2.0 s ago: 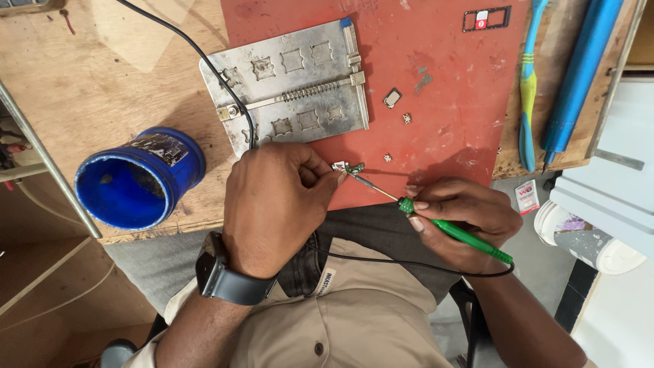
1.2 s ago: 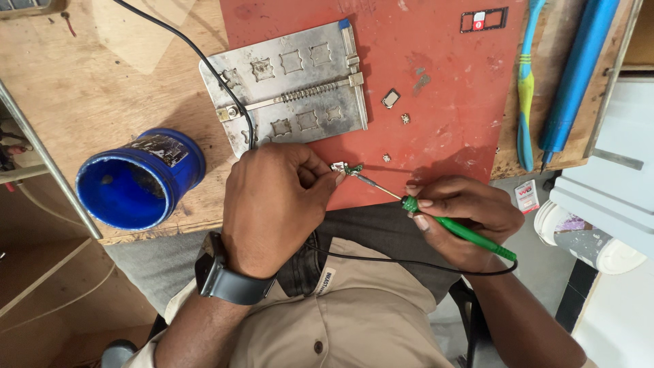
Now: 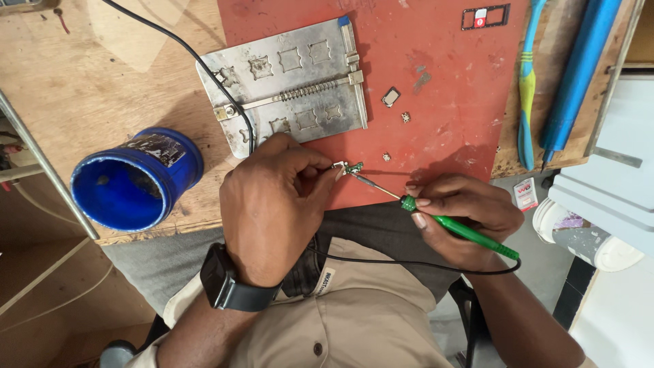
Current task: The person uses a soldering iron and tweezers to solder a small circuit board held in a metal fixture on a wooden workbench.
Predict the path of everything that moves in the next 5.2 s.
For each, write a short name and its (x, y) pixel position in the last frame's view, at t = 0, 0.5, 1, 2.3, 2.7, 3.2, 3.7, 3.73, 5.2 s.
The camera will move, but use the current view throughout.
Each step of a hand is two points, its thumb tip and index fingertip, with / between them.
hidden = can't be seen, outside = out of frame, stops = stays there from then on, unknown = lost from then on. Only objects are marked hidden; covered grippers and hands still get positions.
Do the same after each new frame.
green-handled soldering iron: (432, 215) (433, 215) (447, 209) (465, 201) (447, 203) (440, 202) (437, 204) (437, 204) (443, 208)
left hand: (337, 174)/(323, 166) (341, 174)/(324, 169) (337, 180)/(327, 166) (330, 173)/(330, 161) (325, 182)/(327, 165) (339, 169)/(322, 171) (333, 164)/(319, 171) (332, 162)/(318, 170) (320, 160)/(311, 159)
right hand: (415, 211)/(425, 202) (414, 210)/(424, 202) (432, 206)/(436, 197) (465, 210)/(460, 190) (432, 201)/(442, 189) (428, 195)/(434, 191) (423, 197)/(430, 193) (423, 197)/(430, 193) (432, 200)/(438, 198)

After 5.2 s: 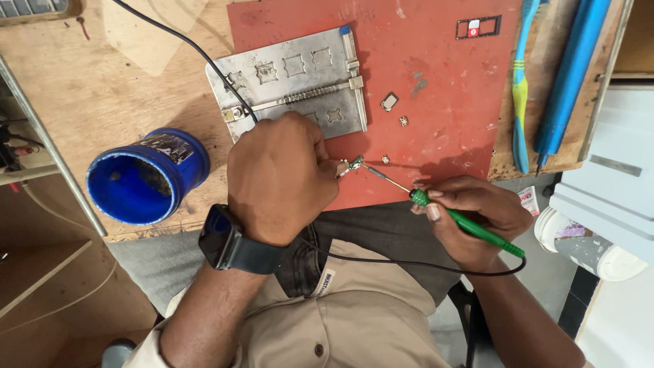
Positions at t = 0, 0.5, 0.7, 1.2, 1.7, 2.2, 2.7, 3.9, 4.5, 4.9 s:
green-handled soldering iron: (442, 210) (442, 209) (440, 208) (479, 193) (486, 157) (486, 159) (455, 206) (446, 204) (447, 205) (455, 202)
left hand: (324, 162)/(315, 160) (326, 170)/(312, 176) (326, 165)/(315, 163) (334, 166)/(320, 174) (341, 178)/(332, 167) (331, 172)/(323, 158) (341, 170)/(323, 188) stops
right hand: (432, 202)/(437, 200) (428, 202)/(434, 198) (427, 200)/(434, 197) (465, 186)/(477, 178) (471, 149)/(482, 147) (471, 151)/(482, 147) (440, 198)/(449, 194) (428, 196)/(436, 192) (429, 196)/(436, 191) (441, 193)/(450, 190)

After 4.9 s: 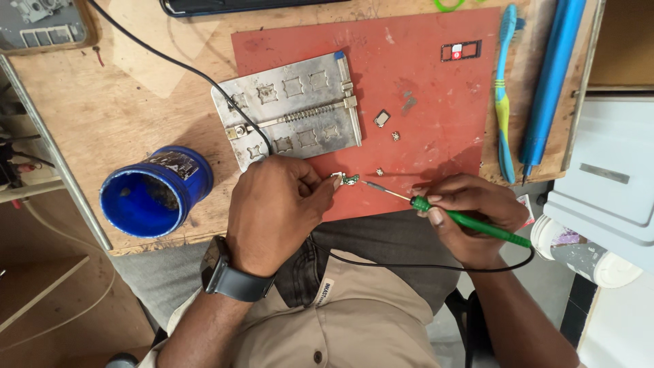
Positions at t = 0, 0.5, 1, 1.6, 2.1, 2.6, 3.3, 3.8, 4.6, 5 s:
green-handled soldering iron: (445, 213) (479, 161) (478, 156) (478, 158) (451, 210) (439, 211) (439, 211) (439, 211) (439, 211) (433, 214)
right hand: (431, 204)/(439, 201) (470, 152)/(479, 146) (470, 147)/(474, 144) (471, 148)/(475, 147) (436, 202)/(445, 197) (423, 201)/(431, 198) (423, 202)/(430, 199) (423, 202)/(429, 199) (424, 203)/(430, 200) (418, 207)/(424, 199)

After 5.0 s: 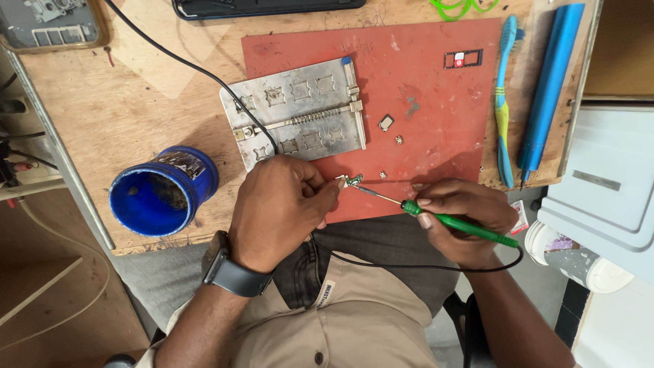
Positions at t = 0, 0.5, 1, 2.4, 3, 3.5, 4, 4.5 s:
green-handled soldering iron: (434, 216) (432, 215) (434, 215) (419, 236) (427, 234) (428, 221) stops
right hand: (419, 209)/(426, 201) (416, 209)/(423, 201) (418, 210)/(424, 202) (403, 214)/(413, 215) (410, 218)/(417, 218) (413, 214)/(422, 211) stops

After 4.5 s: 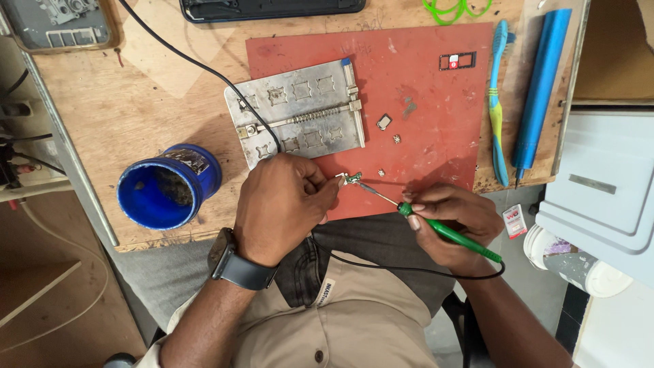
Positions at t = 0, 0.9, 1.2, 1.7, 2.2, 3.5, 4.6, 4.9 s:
green-handled soldering iron: (426, 221) (426, 218) (426, 217) (426, 216) (426, 217) (475, 183) (467, 171) (463, 201)
right hand: (410, 212)/(419, 209) (410, 210)/(419, 207) (411, 210)/(419, 206) (412, 208)/(420, 207) (412, 209)/(421, 207) (466, 173)/(477, 172) (456, 166)/(465, 156) (448, 188)/(457, 184)

